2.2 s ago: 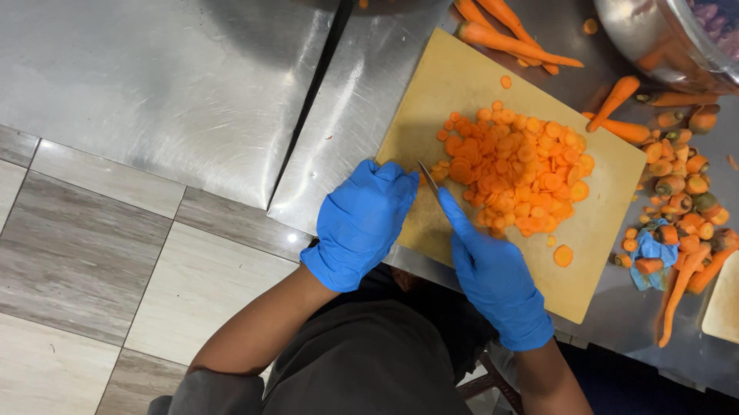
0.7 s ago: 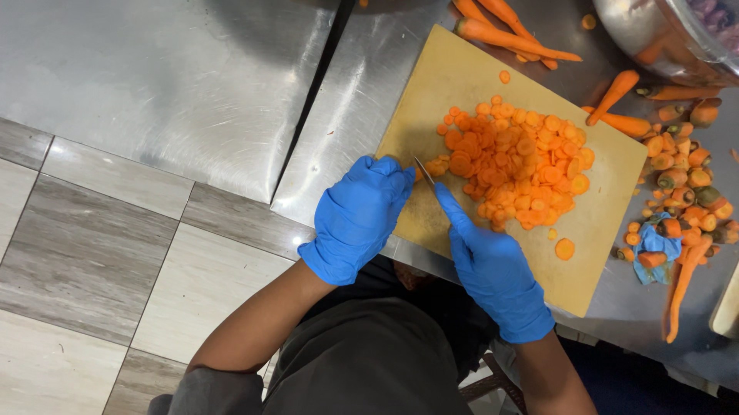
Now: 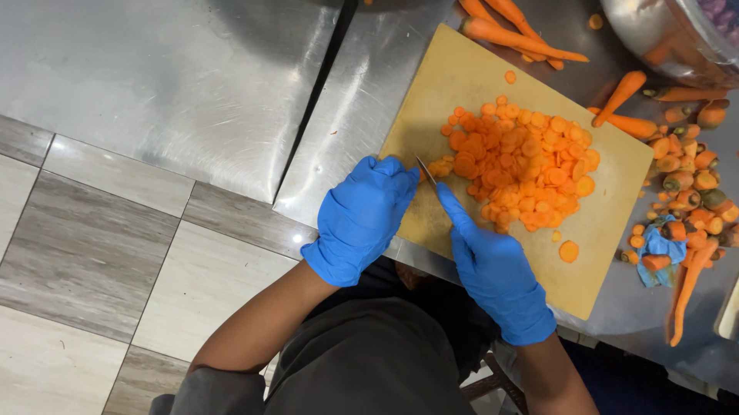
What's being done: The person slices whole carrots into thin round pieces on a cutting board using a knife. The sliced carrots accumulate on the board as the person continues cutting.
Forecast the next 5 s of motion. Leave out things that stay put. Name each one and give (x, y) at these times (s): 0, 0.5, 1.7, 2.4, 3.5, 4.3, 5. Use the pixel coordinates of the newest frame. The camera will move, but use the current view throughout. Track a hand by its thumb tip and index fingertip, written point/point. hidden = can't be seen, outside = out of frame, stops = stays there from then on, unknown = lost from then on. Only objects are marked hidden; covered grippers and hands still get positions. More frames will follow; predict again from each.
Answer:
small kitchen knife: (431, 175) (433, 176) (440, 189) (443, 193) (434, 191) (430, 199) (420, 185)
slender orange carrot: hidden (418, 180) (423, 177) (433, 188) (427, 185) (394, 196) (415, 184)
left hand: (410, 189)/(416, 173) (410, 189)/(415, 174) (402, 201)/(419, 168) (419, 201)/(425, 190) (415, 196)/(417, 193) (386, 207)/(382, 210) (402, 195)/(414, 176)
right hand: (455, 233)/(443, 189) (456, 233)/(446, 187) (460, 253)/(456, 206) (462, 267)/(462, 209) (441, 265)/(451, 213) (443, 276)/(447, 220) (443, 253)/(440, 199)

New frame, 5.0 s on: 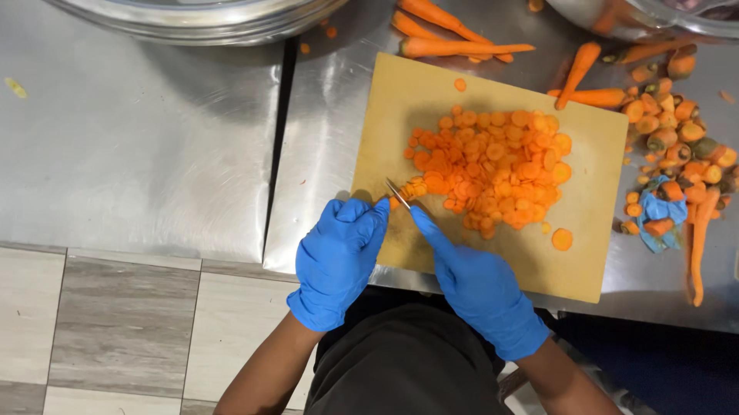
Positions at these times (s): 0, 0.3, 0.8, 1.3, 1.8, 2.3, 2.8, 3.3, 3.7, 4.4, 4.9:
small kitchen knife: (403, 199) (401, 198) (404, 194) (397, 192) (398, 194) (395, 192) (396, 193) (394, 191) stops
slender orange carrot: (391, 204) (390, 202) (389, 203) (389, 199) (387, 199) (385, 197) (385, 196) (381, 197) stops
left hand: (382, 217)/(388, 198) (378, 217)/(385, 197) (381, 213)/(385, 195) (381, 213)/(383, 199) (381, 212)/(382, 196) (378, 211)/(380, 193) (379, 211)/(379, 191) (376, 207)/(374, 195) stops
right hand: (441, 259)/(424, 209) (440, 257)/(420, 212) (438, 250)/(420, 203) (437, 251)/(417, 205) (438, 249)/(418, 210) (436, 247)/(420, 211) (437, 249)/(414, 204) (433, 244)/(409, 199) stops

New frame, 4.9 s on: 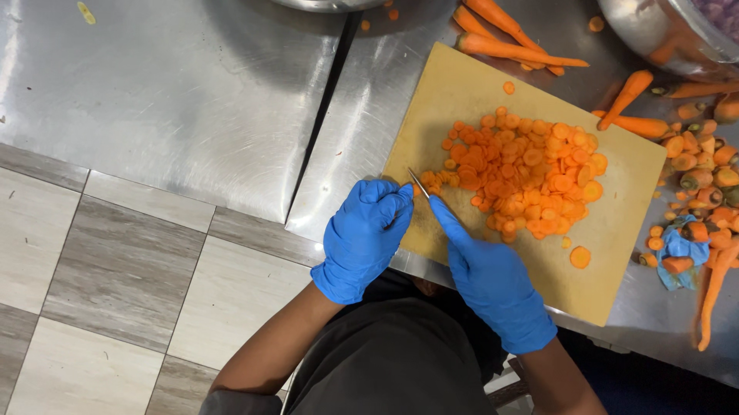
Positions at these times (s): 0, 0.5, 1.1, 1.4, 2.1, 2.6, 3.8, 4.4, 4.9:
small kitchen knife: (423, 188) (423, 190) (421, 188) (420, 193) (419, 192) (432, 186) (436, 194) (423, 206) (420, 203)
slender orange carrot: (415, 191) (408, 196) (410, 194) (403, 200) (401, 204) (411, 210) (411, 206) (405, 219) (405, 220)
left hand: (410, 203)/(409, 192) (408, 202)/(407, 189) (407, 206)/(408, 192) (405, 206)/(407, 189) (408, 206)/(408, 191) (416, 218)/(424, 198) (415, 210)/(419, 193) (410, 225)/(412, 207) (412, 223)/(413, 203)
right hand: (451, 246)/(435, 201) (452, 248)/(437, 203) (449, 246)/(436, 199) (448, 250)/(435, 206) (449, 250)/(437, 203) (461, 245)/(445, 196) (463, 254)/(456, 211) (460, 258)/(445, 216) (463, 262)/(440, 216)

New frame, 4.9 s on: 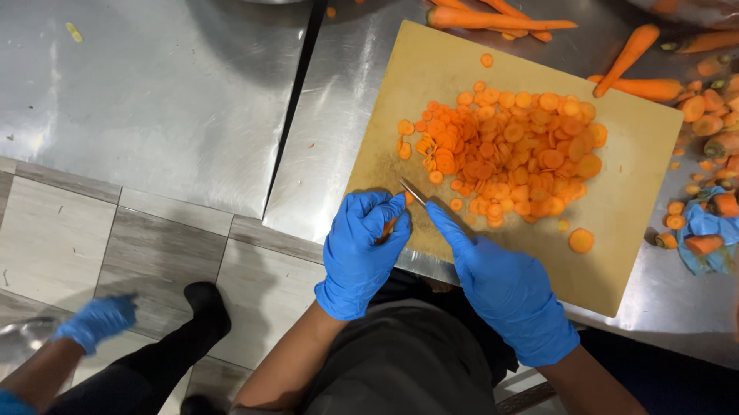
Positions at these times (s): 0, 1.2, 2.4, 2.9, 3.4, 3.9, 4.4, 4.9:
right hand: (464, 258)/(437, 210) (464, 246)/(437, 204) (454, 242)/(431, 196) (455, 253)/(426, 203) (453, 243)/(429, 202) (451, 244)/(429, 204) (456, 238)/(431, 197) (459, 239)/(426, 201)

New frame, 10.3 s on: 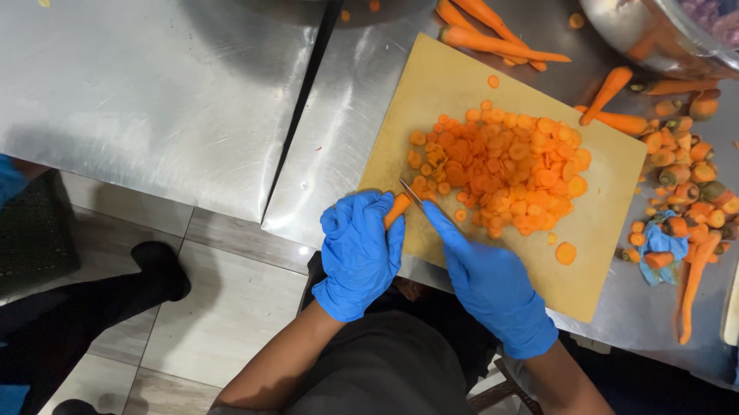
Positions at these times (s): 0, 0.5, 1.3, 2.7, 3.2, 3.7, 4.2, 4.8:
small kitchen knife: (415, 195) (422, 194) (431, 189) (433, 175) stops
slender orange carrot: (395, 211) (403, 207) (381, 206) (417, 195) stops
left hand: (399, 219)/(389, 192) (412, 210)/(402, 188) (394, 212)/(385, 199) (422, 199)/(415, 174) stops
right hand: (449, 250)/(430, 206) (447, 253)/(436, 200) (460, 254)/(446, 193) (472, 225)/(448, 187) (473, 225)/(451, 186) (473, 223)/(452, 187) (472, 221)/(451, 184) (471, 227)/(448, 187)

